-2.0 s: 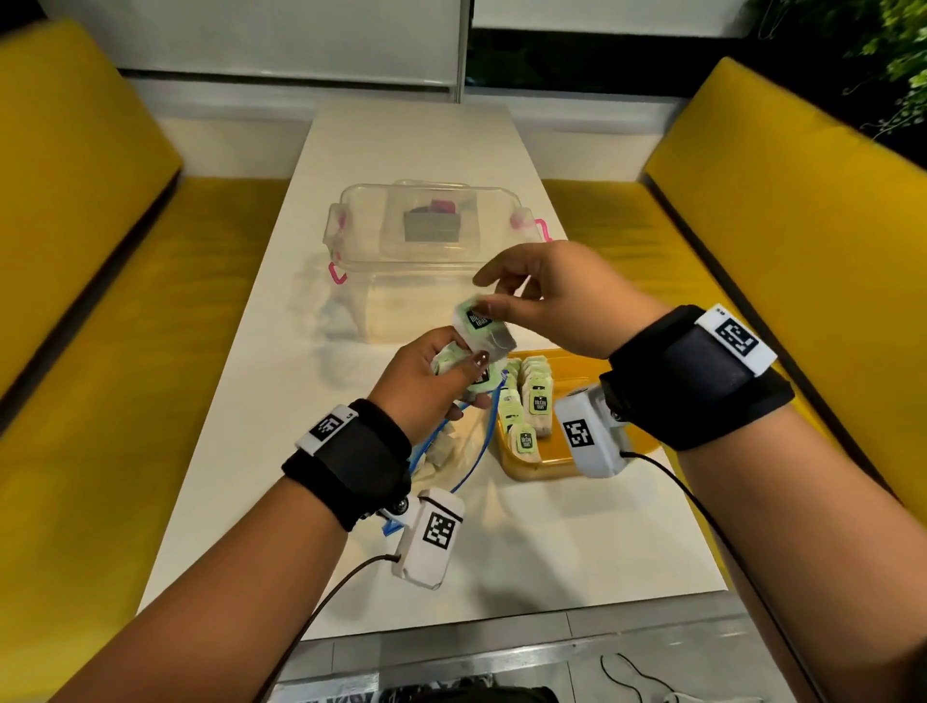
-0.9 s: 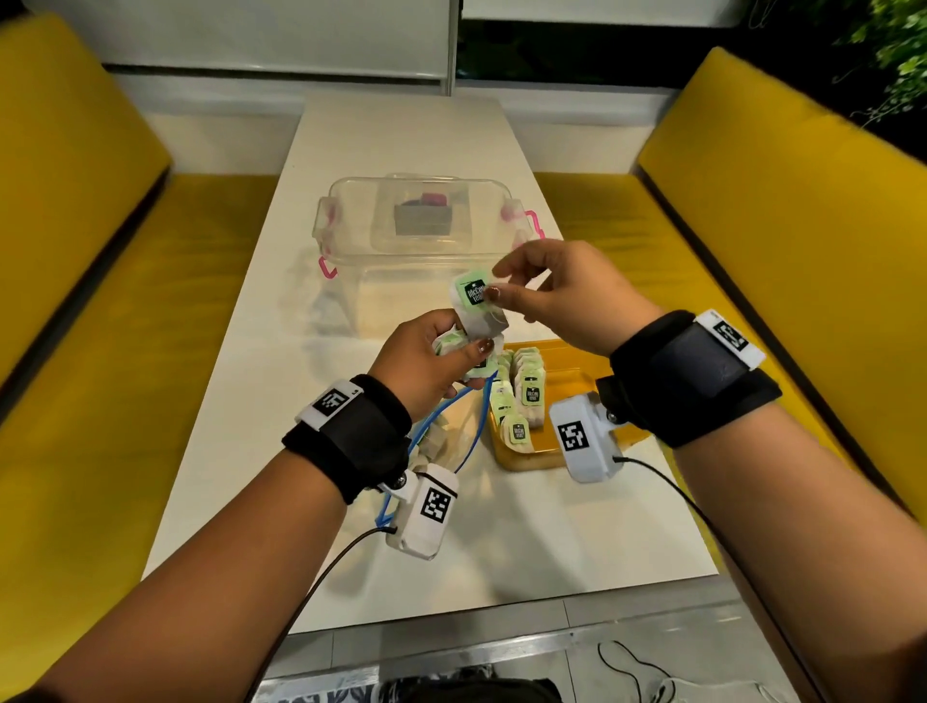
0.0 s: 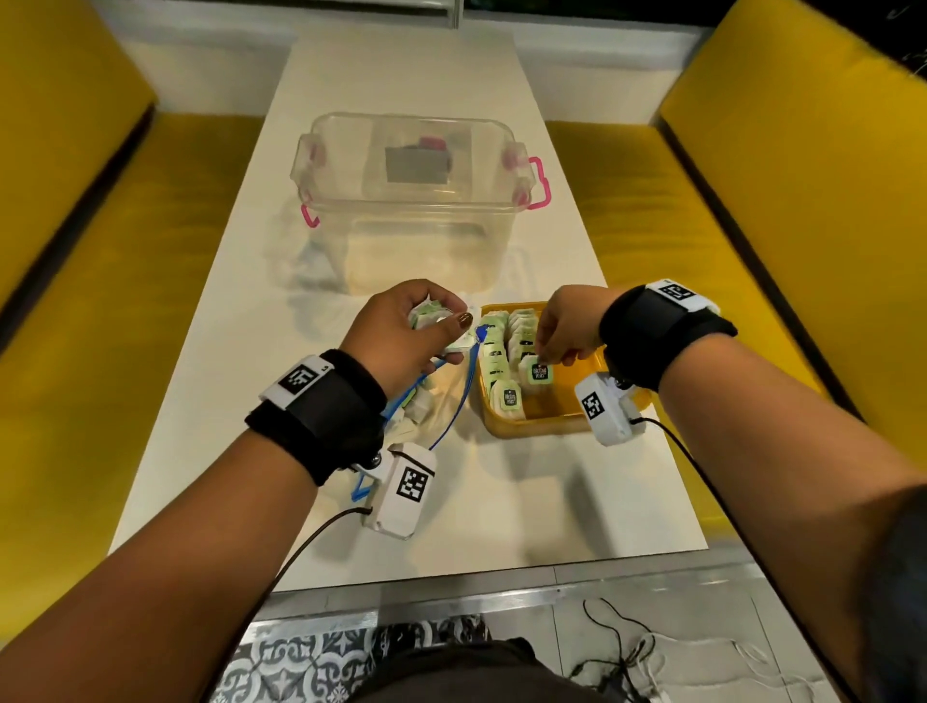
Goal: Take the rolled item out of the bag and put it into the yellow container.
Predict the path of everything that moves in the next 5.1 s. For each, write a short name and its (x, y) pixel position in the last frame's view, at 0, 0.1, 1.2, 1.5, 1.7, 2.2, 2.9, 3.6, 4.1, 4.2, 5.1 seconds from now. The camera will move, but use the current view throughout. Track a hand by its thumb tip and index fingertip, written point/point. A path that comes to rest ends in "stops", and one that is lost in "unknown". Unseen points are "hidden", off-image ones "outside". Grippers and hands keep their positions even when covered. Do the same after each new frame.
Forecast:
green-tagged tea bag: hidden hidden hidden (492, 288) (506, 277) (536, 267) (506, 256) (548, 388) (545, 381) stops
bunch of tea bags: (437, 320) (437, 323) (442, 313) (453, 291) (459, 292) (469, 305) (473, 305) (456, 348) (458, 352) stops
left hand: (467, 315)/(464, 314) (465, 315)/(462, 315) (469, 303)/(460, 297) (482, 273)/(471, 280) (487, 269)/(483, 284) (520, 303)/(508, 297) (511, 299)/(505, 297) (488, 351)/(461, 345) (487, 359)/(464, 352) stops
right hand: (544, 359)/(545, 357) (543, 360)/(543, 358) (515, 294)/(525, 308) (493, 295)/(501, 302) (516, 272)/(518, 268) (539, 241)/(517, 237) (508, 251)/(515, 231) (551, 380)/(549, 370) (539, 368)/(547, 366) (539, 370)/(549, 369) (538, 376)/(546, 370)

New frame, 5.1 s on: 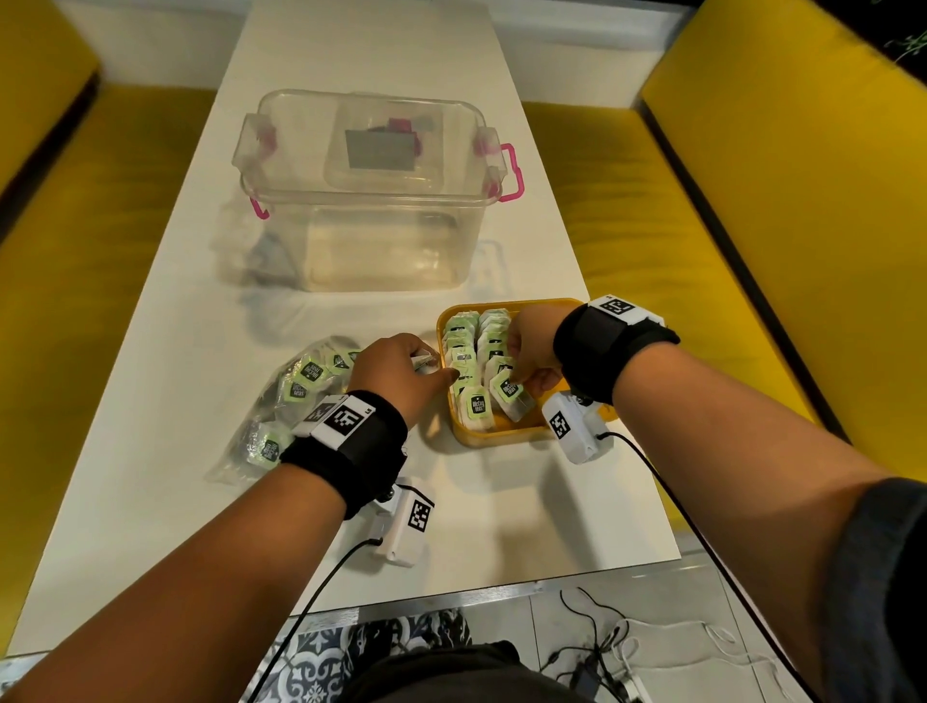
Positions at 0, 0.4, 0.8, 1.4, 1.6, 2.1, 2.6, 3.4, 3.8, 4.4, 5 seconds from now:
green-tagged tea bag: hidden hidden hidden hidden (444, 320) (469, 308) (471, 305) (483, 316) (529, 412) (515, 411) (515, 411)
bunch of tea bags: (423, 361) (424, 361) (424, 362) (411, 348) (416, 333) (418, 329) (420, 313) (435, 330) (424, 355) (431, 369) (406, 380)
left hand: (455, 366)/(432, 360) (455, 367)/(432, 361) (454, 367)/(433, 360) (423, 346)/(433, 346) (430, 328)/(434, 303) (447, 320)/(447, 312) (442, 313)/(460, 302) (472, 331)/(472, 331) (458, 358)/(446, 358) (426, 317)/(436, 356) (400, 287)/(434, 317)
right hand: (509, 382)/(518, 374) (506, 371)/(506, 356) (503, 378)/(504, 374) (509, 350)/(513, 352) (479, 300)/(493, 316) (480, 295)/(484, 287) (505, 290)/(455, 251) (501, 289)/(498, 284) (527, 391)/(527, 388) (506, 363)/(509, 363) (421, 343)/(427, 328)

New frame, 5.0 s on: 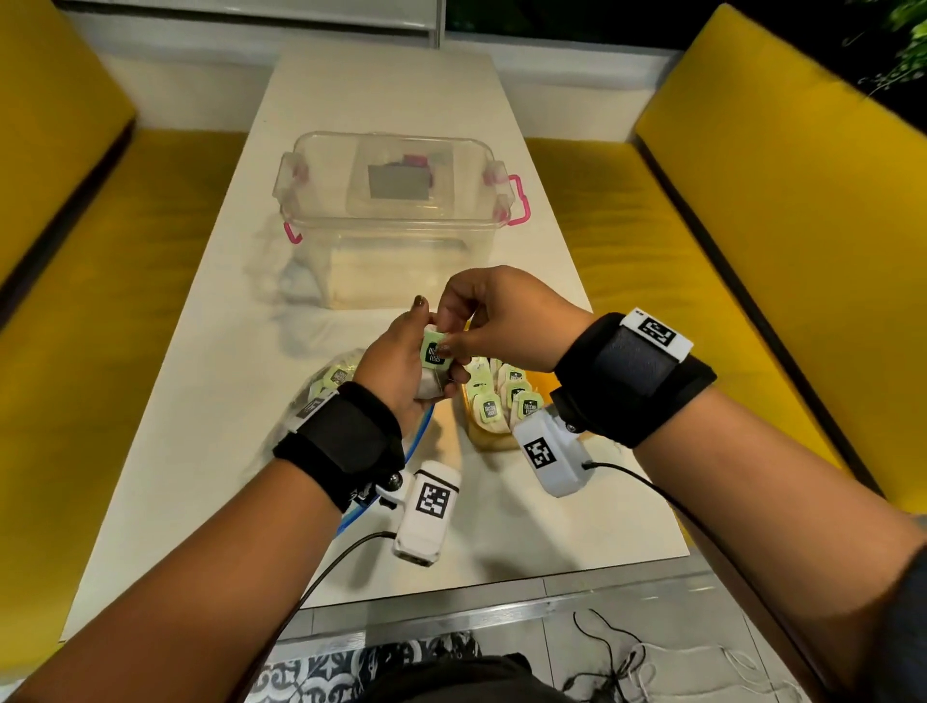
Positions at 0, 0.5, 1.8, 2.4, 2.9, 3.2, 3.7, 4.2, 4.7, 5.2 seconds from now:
green-tagged tea bag: (435, 357) (440, 332) (467, 288) (490, 322) (533, 383) (531, 413) (526, 408) stops
green-tagged tea bag: hidden hidden (441, 339) (451, 347) (445, 366) (438, 360) (432, 351) (456, 356) (501, 333) (518, 374)
bunch of tea bags: (429, 381) (421, 362) hidden hidden hidden hidden hidden hidden hidden hidden
left hand: (423, 298)/(453, 325) (400, 287)/(441, 319) (483, 329)/(483, 328) (493, 346)/(492, 336) (480, 369)/(468, 365) (468, 355)/(466, 359) (460, 322)/(467, 353) (418, 286)/(487, 326) (489, 365)/(483, 338) (482, 376)/(472, 357)
right hand: (444, 346)/(449, 333) (458, 310)/(450, 305) (492, 301)/(486, 282) (495, 305)/(494, 303) (532, 367)/(533, 361) (530, 403)/(528, 401) (528, 393)/(527, 389) (476, 337)/(480, 336) (512, 309)/(510, 308) (519, 352)/(516, 351)

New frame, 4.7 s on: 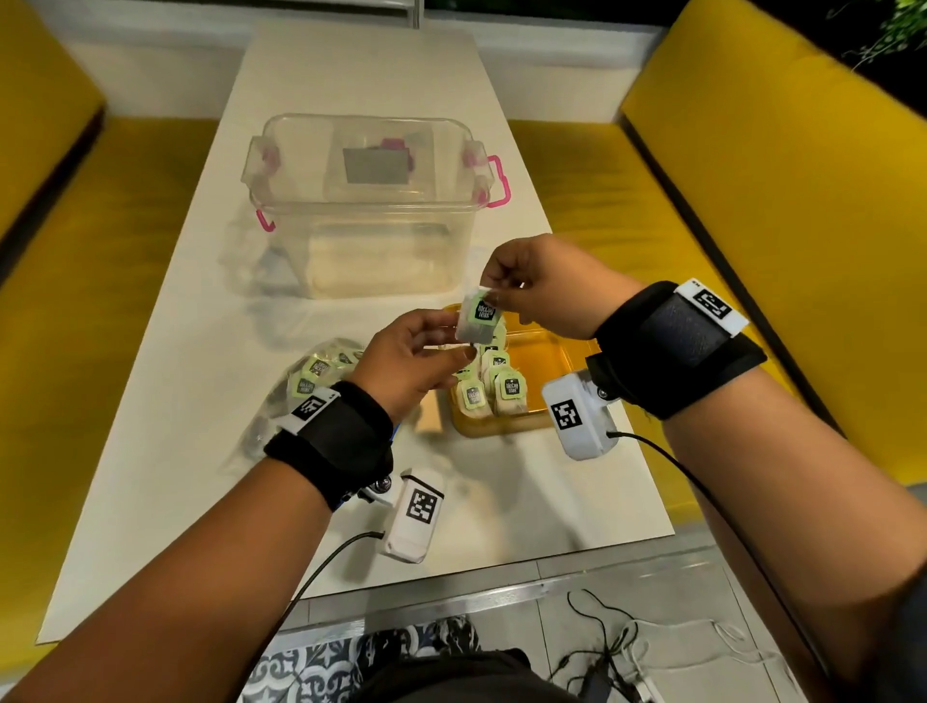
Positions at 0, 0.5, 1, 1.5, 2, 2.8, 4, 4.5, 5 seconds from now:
green-tagged tea bag: (479, 317) (499, 359) (493, 374) (483, 399) stops
clear bag with blue zipper: (309, 387) (309, 387) (309, 387) (309, 387) (309, 387) (309, 387) (316, 405) (319, 409) (330, 419)
left hand: (468, 351)/(462, 323) (464, 363)/(453, 343) (451, 365)/(442, 340) (451, 365)/(444, 339) (452, 367)/(434, 337) (298, 342)/(307, 348) (282, 438)/(274, 424) (280, 436)/(271, 429) (280, 436)/(274, 433)
right hand: (490, 292)/(489, 291) (500, 336)/(497, 336) (506, 376)/(502, 374) (484, 381)/(475, 385) (521, 370)/(524, 364) (412, 399)/(415, 401) (366, 415)/(379, 384) (338, 417)/(354, 424) (349, 428)/(358, 432)

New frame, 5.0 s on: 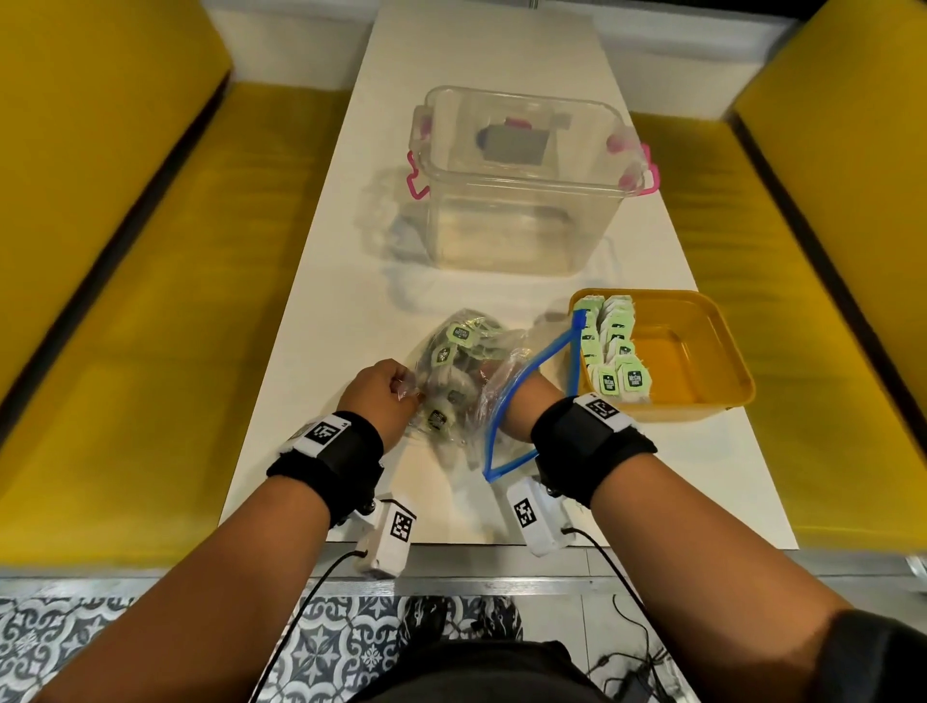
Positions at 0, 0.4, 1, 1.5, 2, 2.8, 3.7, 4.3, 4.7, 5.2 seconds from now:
green-tagged tea bag: hidden hidden hidden hidden hidden (536, 318) (645, 278) (682, 286) (687, 280) (676, 307)
bunch of tea bags: hidden (493, 385) (538, 389) (561, 342) (507, 334) (484, 311) (564, 299) (612, 303) (624, 296) (589, 337)
clear bag with blue zipper: (475, 383) (476, 382) (453, 362) (498, 339) stops
left hand: (416, 393)/(410, 389) (417, 392)/(409, 389) (379, 372)/(374, 374) (444, 244)/(450, 267) (502, 286)/(523, 303) (514, 294)/(507, 290) (592, 297)/(600, 292) (642, 293)/(648, 291) (656, 282)/(655, 286) (602, 326)/(609, 324)
right hand: (483, 394)/(485, 400) (486, 400)/(482, 408) (528, 383)/(552, 398) (547, 335)/(566, 346) (507, 311)/(517, 302) (533, 339)/(523, 306) (673, 255)/(669, 257) (726, 266)/(707, 261) (722, 265)/(709, 260) (688, 284)/(682, 287)

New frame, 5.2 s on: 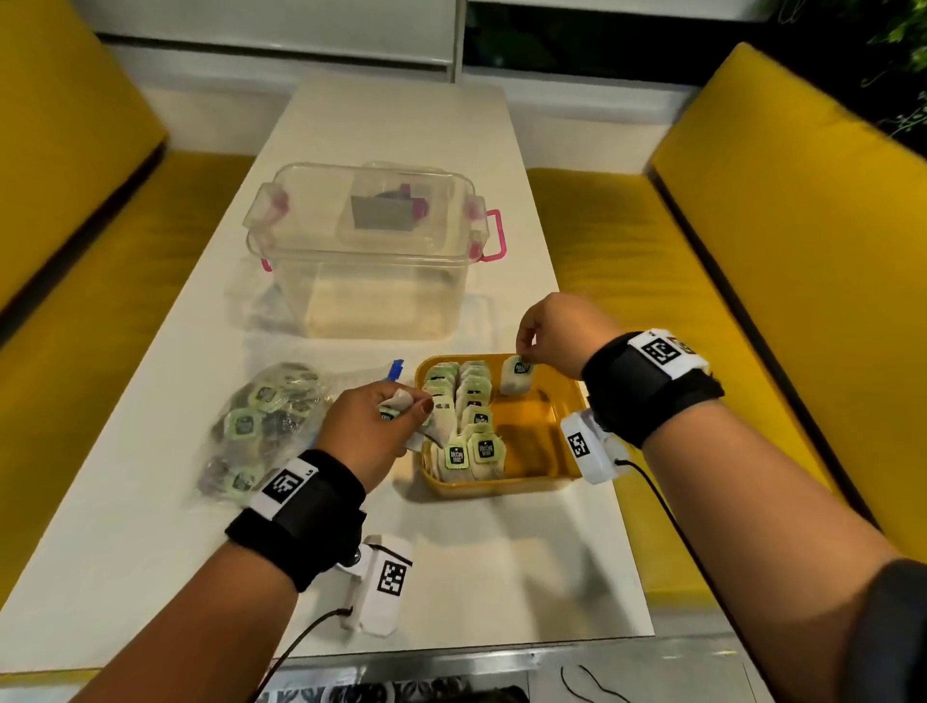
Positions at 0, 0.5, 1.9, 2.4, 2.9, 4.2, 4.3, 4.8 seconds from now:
green-tagged tea bag: (516, 374) (507, 378) (495, 383) hidden hidden hidden hidden hidden
green-tagged tea bag: hidden hidden (436, 402) (441, 397) (450, 377) (502, 395) stops
bunch of tea bags: (410, 413) (405, 422) (390, 397) (392, 385) (403, 403) (397, 424) stops
left hand: (424, 400)/(431, 399) (424, 411)/(429, 407) (418, 386)/(423, 377) (422, 369)/(424, 366) (442, 402)/(432, 395) (425, 428)/(405, 426) (426, 431)/(406, 431) (423, 426)/(406, 433)
right hand: (525, 350)/(519, 353) (516, 361)/(511, 363) (451, 355)/(459, 350) (466, 366)/(459, 367) (456, 378)/(460, 369) (510, 378)/(510, 374) (507, 375)/(509, 370) (508, 360)/(512, 354)

